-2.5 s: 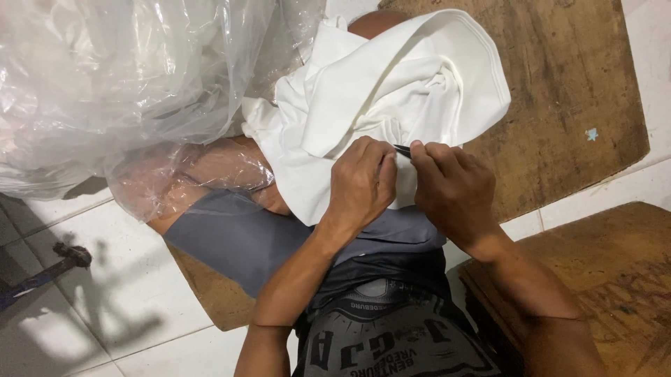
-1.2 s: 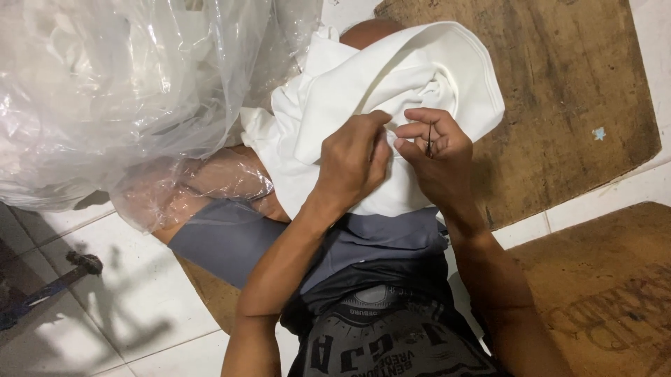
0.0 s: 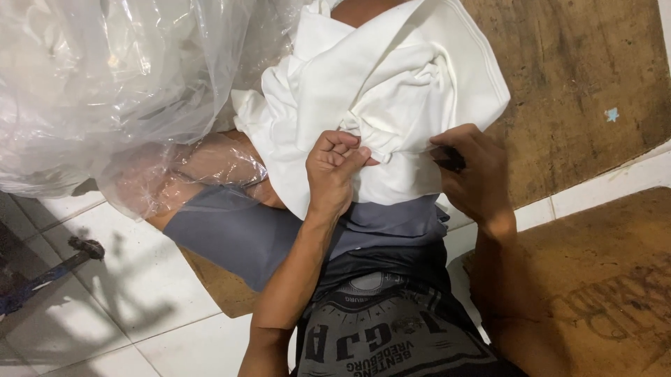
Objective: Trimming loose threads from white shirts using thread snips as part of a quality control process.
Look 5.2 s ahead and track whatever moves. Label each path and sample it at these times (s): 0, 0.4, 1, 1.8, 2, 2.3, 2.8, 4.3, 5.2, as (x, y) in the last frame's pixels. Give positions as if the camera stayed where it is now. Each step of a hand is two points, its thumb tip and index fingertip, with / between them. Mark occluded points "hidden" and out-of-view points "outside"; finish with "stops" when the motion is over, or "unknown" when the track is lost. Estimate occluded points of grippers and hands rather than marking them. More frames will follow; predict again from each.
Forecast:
white polo shirt with emblem: (375, 103) (375, 101) (394, 103) (350, 79) (343, 81) (371, 100) (343, 133) (359, 117) (341, 84)
thread snips: (448, 157) (454, 142) outside outside (522, 55) (464, 112) (445, 82) (474, 128) (431, 117)
left hand: (364, 149)/(353, 143) (359, 136)/(342, 122) (360, 68)/(337, 11) outside (282, 36)/outside (355, 101)/(381, 51) (350, 103)/(354, 72) (390, 139)/(397, 126) (383, 122)/(381, 107)
right hand: (434, 147)/(432, 140) (425, 123)/(439, 111) outside outside (479, 38)/(484, 47) (438, 94)/(446, 103) (400, 80)/(412, 69) (419, 119)/(430, 116) (397, 108)/(397, 104)

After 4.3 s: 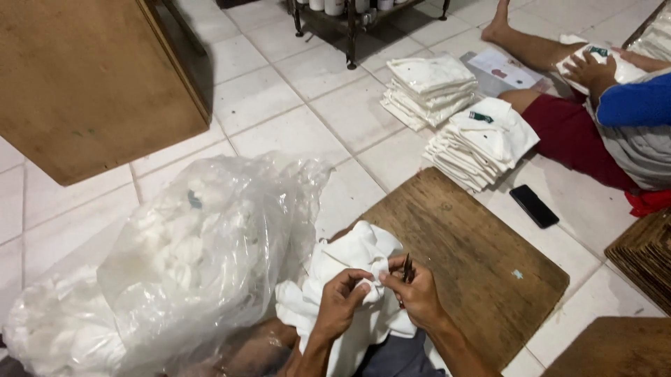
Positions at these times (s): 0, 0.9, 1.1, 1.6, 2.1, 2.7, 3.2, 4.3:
white polo shirt with emblem: (351, 278) (340, 268) (338, 265) (346, 270) (345, 265) (357, 258) (362, 274) (345, 268)
thread snips: (407, 272) (388, 276) (389, 276) (391, 236) (389, 245) (389, 253) (392, 255) (388, 269)
left hand: (368, 283)/(371, 278) (365, 281)/(362, 274) (367, 277)/(369, 275) (350, 247)/(344, 238) (355, 243)/(353, 235) (368, 241)/(365, 238) (372, 252)/(378, 233) (369, 256)/(374, 260)
right hand: (380, 274)/(385, 272) (370, 275)/(370, 273) (373, 276)/(371, 272) (363, 245)/(368, 236) (364, 247)/(366, 240) (369, 241)/(366, 239) (369, 256)/(369, 252) (375, 260)/(375, 256)

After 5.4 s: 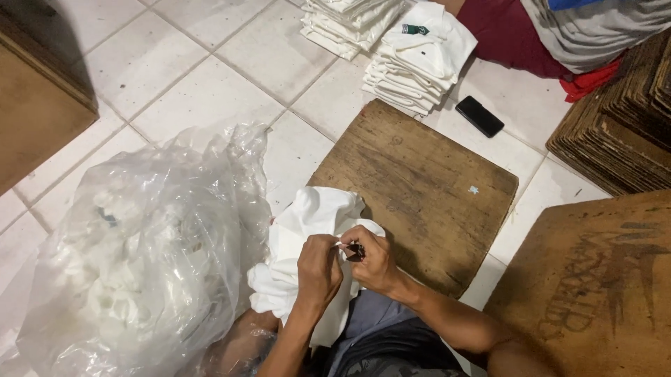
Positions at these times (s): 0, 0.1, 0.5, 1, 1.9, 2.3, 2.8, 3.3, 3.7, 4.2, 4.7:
white polo shirt with emblem: (309, 251) (312, 250) (319, 249) (313, 245) (290, 266) (304, 264) (302, 258) (299, 267) (304, 265) stops
thread snips: (355, 250) (358, 249) (382, 229) (368, 211) (332, 214) (337, 202) (341, 218) (341, 226) (348, 227) (355, 222) (360, 226)
left hand: (332, 242)/(339, 244) (337, 242)/(341, 242) (306, 258)/(299, 255) (337, 277)/(323, 261) (270, 248)/(268, 240) (296, 252)/(288, 232) (317, 267)/(310, 249) (299, 245)/(294, 233) (310, 241)/(304, 228) (312, 241)/(305, 234) (318, 242)/(308, 233)
right hand: (341, 242)/(343, 243) (343, 240)/(346, 240) (366, 237)/(366, 226) (349, 220)/(349, 216) (304, 219)/(306, 216) (313, 209)/(314, 214) (318, 217)/(320, 217) (312, 237)/(312, 225) (319, 238)/(317, 218) (325, 237)/(330, 218) (329, 239)/(333, 220)

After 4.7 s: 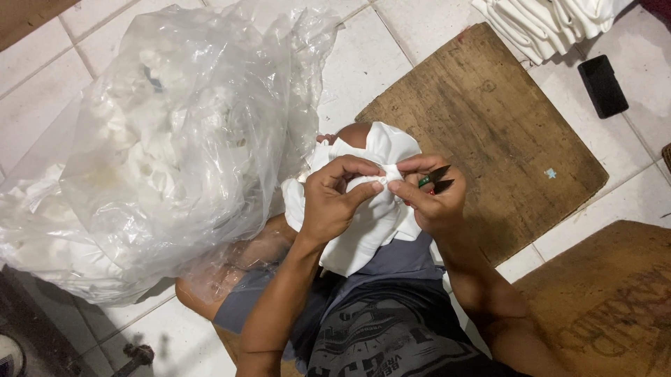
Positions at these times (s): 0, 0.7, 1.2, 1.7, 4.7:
white polo shirt with emblem: (362, 207) (359, 208) (357, 203) (364, 204) (449, 142)
thread snips: (432, 181) (428, 190) (427, 191) (433, 195) (521, 184)
left hand: (384, 186)/(376, 172) (384, 185)/(399, 163) (390, 180)/(398, 172) (392, 171)/(399, 178) (425, 105)/(416, 107)
right hand: (392, 184)/(402, 164) (389, 189)/(402, 172) (391, 182)/(397, 172) (398, 177)/(404, 176) (512, 175)/(531, 184)

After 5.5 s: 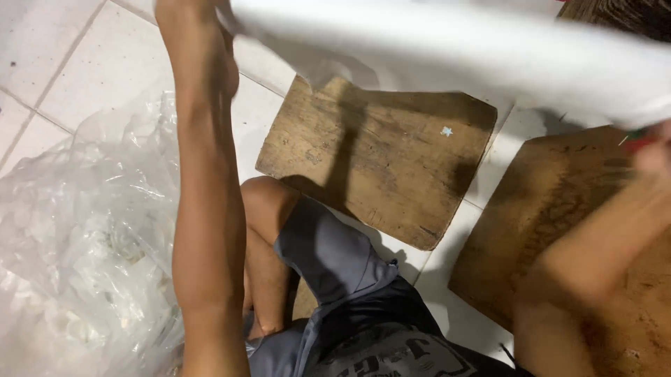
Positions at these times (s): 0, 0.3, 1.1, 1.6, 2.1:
white polo shirt with emblem: (440, 52) (376, 127) stops
thread snips: (635, 140) (530, 162) (178, 294) (264, 266) (250, 249)
white shirt: hidden hidden hidden (56, 286) (121, 304)
left hand: (228, 5)/outside (252, 179)/(244, 165) (85, 353)/outside (21, 274)/(1, 264) (170, 306)/(151, 297)
right hand: (647, 102)/(658, 87) (501, 161)/(517, 175) (169, 307)/(149, 292) (253, 283)/(251, 276) (236, 272)/(229, 259)

